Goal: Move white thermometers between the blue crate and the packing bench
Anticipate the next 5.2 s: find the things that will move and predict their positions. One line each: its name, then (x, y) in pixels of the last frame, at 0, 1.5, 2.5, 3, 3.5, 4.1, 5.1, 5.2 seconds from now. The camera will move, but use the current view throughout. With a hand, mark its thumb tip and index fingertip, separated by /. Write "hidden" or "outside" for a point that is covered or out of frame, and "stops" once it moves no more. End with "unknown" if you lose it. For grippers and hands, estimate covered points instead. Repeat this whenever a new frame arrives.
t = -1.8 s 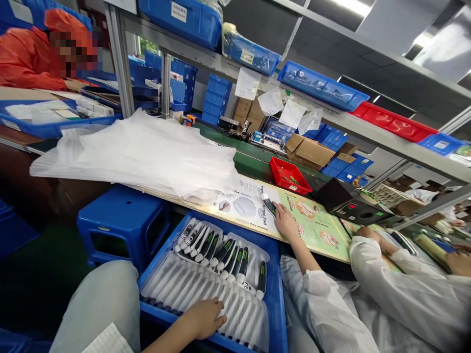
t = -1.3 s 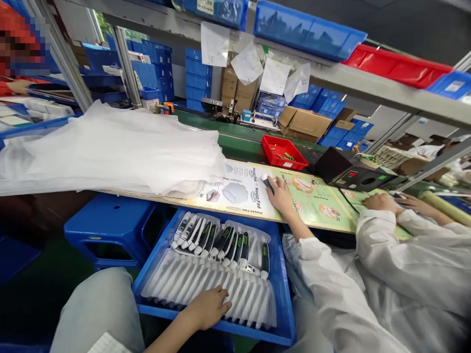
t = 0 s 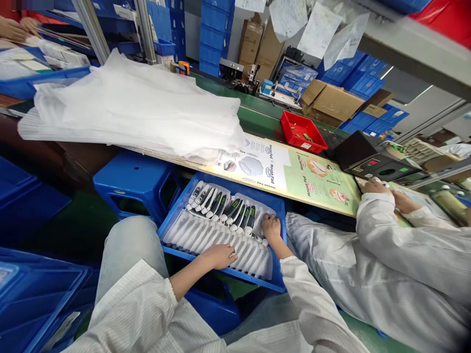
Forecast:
white and black thermometer: (266, 231) (230, 246) (223, 238) (224, 236) (226, 240) (228, 245) (253, 161) (251, 158)
white and black thermometer: (250, 221) (246, 241) (232, 232) (233, 231) (236, 234) (239, 238) hidden hidden
white and black thermometer: (244, 219) hidden (246, 249) (247, 250) (246, 247) (245, 243) (266, 174) (268, 165)
left hand: (238, 258)/(236, 256) (233, 226)/(233, 231) stops
right hand: (266, 225)/(267, 218) (251, 246)/(247, 240) (251, 233)/(249, 230) (247, 234)/(245, 232) (233, 243)/(240, 244) (235, 233)/(239, 242) unknown

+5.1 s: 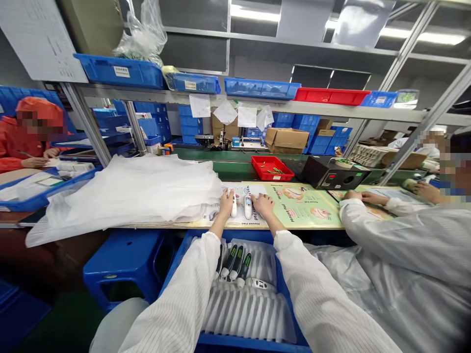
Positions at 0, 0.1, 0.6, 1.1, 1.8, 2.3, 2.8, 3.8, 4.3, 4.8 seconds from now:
white and black thermometer: (234, 205) (232, 203) (233, 200) (247, 204) (235, 201) (234, 198) (246, 190) (207, 184) (214, 184) (229, 182)
white and black thermometer: (247, 214) (247, 205) (312, 198) (322, 198) hidden hidden hidden hidden hidden hidden
left hand: (236, 189)/(233, 188) (231, 187)/(232, 189) (231, 188)/(237, 189) (250, 197)/(248, 198) (220, 186)/(227, 183) (221, 187)/(232, 185) (242, 191)/(239, 197) (212, 189)/(219, 190) (219, 188)/(224, 191) (231, 187)/(233, 192)

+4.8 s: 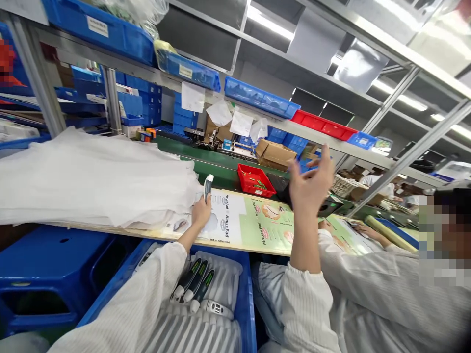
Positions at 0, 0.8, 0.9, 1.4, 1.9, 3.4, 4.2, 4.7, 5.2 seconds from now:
white and black thermometer: (208, 188) (218, 199) (219, 199) (220, 199) (220, 201) (185, 338) outside outside outside
left hand: (208, 195)/(209, 200) (217, 204)/(211, 204) (217, 205)/(212, 205) (217, 205)/(212, 206) (217, 205)/(212, 206) (185, 352)/outside outside outside outside

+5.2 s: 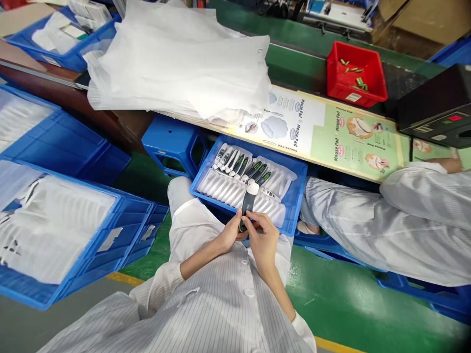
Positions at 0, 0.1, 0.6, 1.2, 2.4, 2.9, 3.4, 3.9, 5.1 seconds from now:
white and black thermometer: (248, 203) (249, 202) (244, 202) (262, 205) (284, 227) (274, 243) (265, 258) (290, 206) (331, 156)
white and black thermometer: hidden hidden hidden hidden hidden hidden hidden (265, 180) (282, 145)
left hand: (241, 209)/(251, 228) (242, 208)/(250, 229) (241, 202)/(257, 207) (265, 206)/(264, 213) unknown
right hand: (248, 217)/(247, 214) (247, 216)/(247, 212) (244, 227)/(243, 215) (245, 233)/(251, 229) (289, 250)/(280, 243) unknown

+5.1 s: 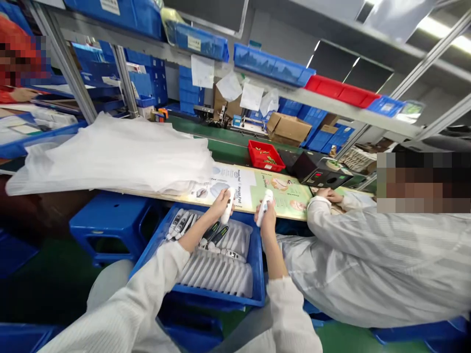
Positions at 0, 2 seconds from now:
white and black thermometer: (228, 204) (293, 184)
left hand: (231, 190)/(232, 189) (241, 175)/(243, 179)
right hand: (267, 201)/(258, 203) (296, 182)/(285, 184)

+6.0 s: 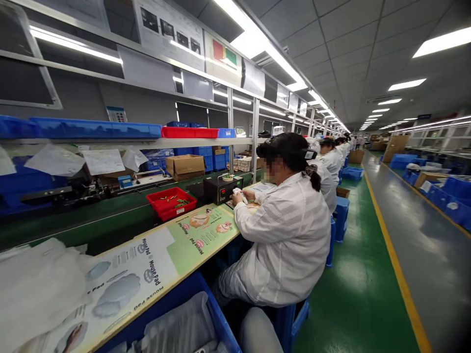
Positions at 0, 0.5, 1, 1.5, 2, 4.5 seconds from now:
white and black thermometer: hidden hidden (158, 270) (182, 246) (202, 226) (202, 226)
white and black thermometer: hidden hidden (168, 268) (164, 247) (209, 222) (209, 222)

